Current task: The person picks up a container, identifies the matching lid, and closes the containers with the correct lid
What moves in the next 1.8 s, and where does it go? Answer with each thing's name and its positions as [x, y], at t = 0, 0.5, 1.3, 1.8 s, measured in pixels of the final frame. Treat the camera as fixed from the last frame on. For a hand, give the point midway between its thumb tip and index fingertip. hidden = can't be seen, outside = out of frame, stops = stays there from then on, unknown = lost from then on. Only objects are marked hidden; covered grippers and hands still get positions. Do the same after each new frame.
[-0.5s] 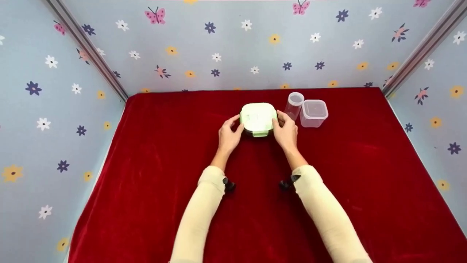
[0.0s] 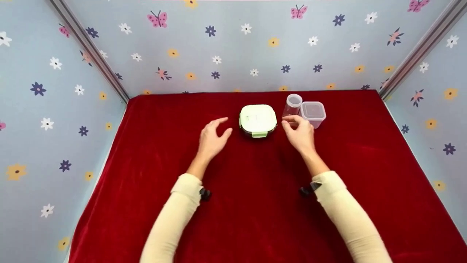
left hand: [224, 120] [199, 119] [160, 107] [170, 116]
right hand: [278, 117] [304, 110] [345, 84] [337, 95]

